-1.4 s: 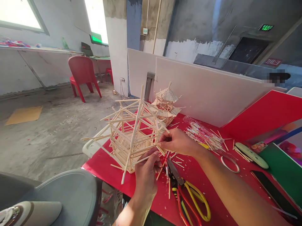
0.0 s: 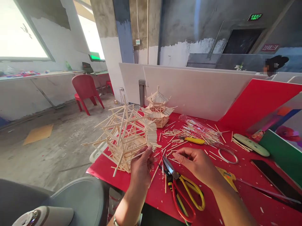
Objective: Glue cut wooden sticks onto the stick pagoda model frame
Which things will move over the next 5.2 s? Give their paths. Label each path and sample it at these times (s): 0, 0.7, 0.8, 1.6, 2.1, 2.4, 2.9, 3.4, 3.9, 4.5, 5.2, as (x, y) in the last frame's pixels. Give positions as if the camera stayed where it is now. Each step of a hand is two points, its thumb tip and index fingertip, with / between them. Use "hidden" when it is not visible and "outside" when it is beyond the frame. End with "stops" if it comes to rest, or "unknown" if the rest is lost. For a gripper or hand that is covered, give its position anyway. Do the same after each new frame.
short cut wooden stick: (172, 151) (174, 159) (174, 159) (173, 161) (166, 151) (157, 146) stops
right hand: (174, 155)/(174, 160) (177, 161)/(178, 168) (178, 161)/(178, 168) (177, 163)/(177, 170) (168, 158)/(165, 154) (159, 150)/(154, 147) (158, 150)/(155, 147) (156, 149)/(157, 147) stops

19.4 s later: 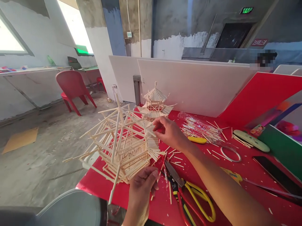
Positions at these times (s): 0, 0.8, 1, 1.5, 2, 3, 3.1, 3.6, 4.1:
unfinished stick pagoda frame: (123, 146) (124, 144) (125, 144) (125, 147) (126, 151) (126, 147) stops
left hand: (158, 171)/(157, 172) (163, 161)/(162, 164) (161, 163)/(160, 166) (154, 180)/(152, 175) (160, 192)/(154, 182) (156, 181)/(158, 183) (158, 184)/(161, 185) (162, 183)/(163, 184) (159, 175)/(158, 173)
right hand: (156, 132)/(154, 127) (158, 134)/(150, 128) (169, 133)/(161, 126) (164, 195)/(161, 163) (186, 194)/(183, 192) (193, 173)/(192, 169) (191, 171)/(189, 169) (169, 158)/(169, 151) (177, 168)/(173, 168)

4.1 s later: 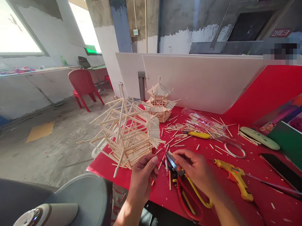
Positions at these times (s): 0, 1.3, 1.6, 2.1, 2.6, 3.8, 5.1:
short cut wooden stick: (170, 153) (152, 149) (154, 153) (163, 159) (164, 159) (163, 163) (156, 164)
left hand: (157, 159)/(157, 159) (152, 145)/(148, 148) (152, 145)/(149, 147) (152, 144)/(149, 146) (153, 145)/(149, 146) (163, 163)/(159, 165) (162, 168)/(160, 171)
right hand: (175, 155)/(171, 156) (155, 153)/(155, 154) (160, 157)/(160, 158) (167, 162)/(167, 163) (168, 163)/(168, 164) (181, 152)/(182, 151) (180, 173)/(178, 175)

